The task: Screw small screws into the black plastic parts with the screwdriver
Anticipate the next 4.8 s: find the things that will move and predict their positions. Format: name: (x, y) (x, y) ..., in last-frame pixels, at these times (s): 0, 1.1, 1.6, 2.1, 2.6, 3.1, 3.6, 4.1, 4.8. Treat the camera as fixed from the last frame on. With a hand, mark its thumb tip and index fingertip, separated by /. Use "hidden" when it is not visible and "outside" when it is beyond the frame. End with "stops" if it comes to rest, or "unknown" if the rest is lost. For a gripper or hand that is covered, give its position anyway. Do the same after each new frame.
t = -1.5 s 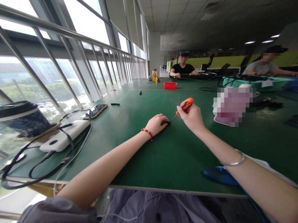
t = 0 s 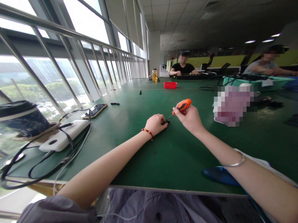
orange and black screwdriver: (179, 108) (179, 113) (179, 115) (179, 115) (179, 115) (179, 115) (180, 115) (180, 115) (178, 113)
right hand: (172, 108)/(176, 111) (171, 110)/(175, 108) (170, 114)/(173, 109) (171, 114)/(173, 108) (170, 114)/(174, 107) (170, 114)/(173, 108) (172, 113)/(175, 108) (172, 113)/(176, 106) (173, 114)/(176, 104)

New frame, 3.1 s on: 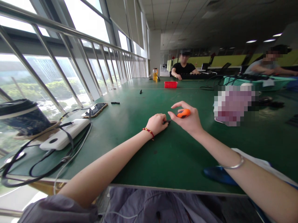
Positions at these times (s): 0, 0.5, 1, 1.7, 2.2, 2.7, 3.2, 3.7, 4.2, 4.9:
right hand: (171, 114)/(174, 108) (173, 112)/(176, 107) (173, 112)/(176, 106) (173, 113)/(177, 103) (172, 112)/(177, 105) (173, 112)/(175, 105) (172, 112)/(174, 108) (171, 112)/(177, 101) stops

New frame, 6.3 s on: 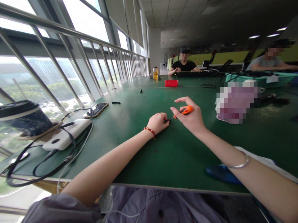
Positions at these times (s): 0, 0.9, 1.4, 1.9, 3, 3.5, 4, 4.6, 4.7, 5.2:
orange and black screwdriver: (182, 112) (180, 114) (181, 115) (179, 108) (184, 110) (185, 107) (184, 108) (184, 111) stops
right hand: (172, 110)/(177, 104) (172, 113)/(177, 98) (173, 111)/(181, 94) (175, 110)/(179, 97) (181, 105)/(184, 111) (181, 105)/(186, 102) (179, 107)/(182, 101) (177, 108)/(174, 105) (176, 107)/(174, 103) (177, 106)/(175, 100)

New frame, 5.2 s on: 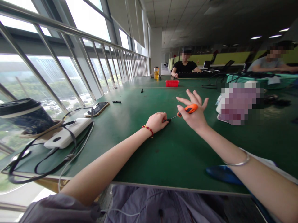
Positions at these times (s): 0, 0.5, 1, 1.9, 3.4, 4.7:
orange and black screwdriver: (185, 111) (185, 110) (179, 105) (186, 110) (188, 109) (176, 118)
right hand: (178, 106)/(176, 100) (178, 107)/(180, 103) (176, 109)/(184, 96) (181, 103)/(187, 98) (187, 100)/(189, 94) (173, 122)/(172, 121)

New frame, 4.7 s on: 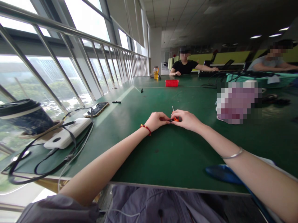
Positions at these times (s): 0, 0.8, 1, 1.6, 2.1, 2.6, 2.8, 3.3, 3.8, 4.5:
left hand: (170, 123)/(170, 122) (168, 121)/(170, 121) (168, 122)/(169, 122) (168, 118)/(168, 119) (167, 117)/(168, 117) (169, 116)/(168, 117) (170, 116)/(169, 117) (170, 118)/(169, 115) (167, 119)/(167, 118) (164, 118)/(163, 118)
right hand: (173, 122)/(171, 121) (172, 122)/(171, 121) (172, 122)/(171, 122) (170, 123)/(171, 121) (174, 119)/(172, 118) (174, 118)/(172, 117) (172, 116)/(171, 117) (172, 117)/(170, 117) (178, 116)/(172, 117) (181, 120)/(176, 116)

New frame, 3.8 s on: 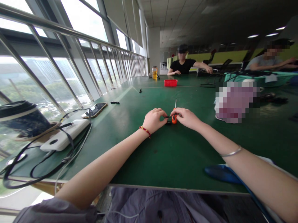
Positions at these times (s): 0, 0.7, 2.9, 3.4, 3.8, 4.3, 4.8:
orange and black screwdriver: (175, 115) (178, 116) (177, 118) (177, 118) (176, 117) (183, 106) (184, 105)
black plastic part: (169, 122) (169, 122) (113, 114) (113, 115) (113, 114) (130, 114) (164, 120)
left hand: (166, 119)/(166, 118) (163, 118)/(162, 118) (116, 113)/(110, 113) (114, 113)/(111, 113) (114, 113)/(111, 113) (131, 115)/(130, 114) (167, 124)/(166, 122)
right hand: (177, 116)/(171, 117) (180, 120)/(175, 116) (181, 121)/(175, 119) (181, 121)/(175, 119) (180, 120)/(174, 118) (178, 103)/(183, 101) (183, 98)/(187, 95)

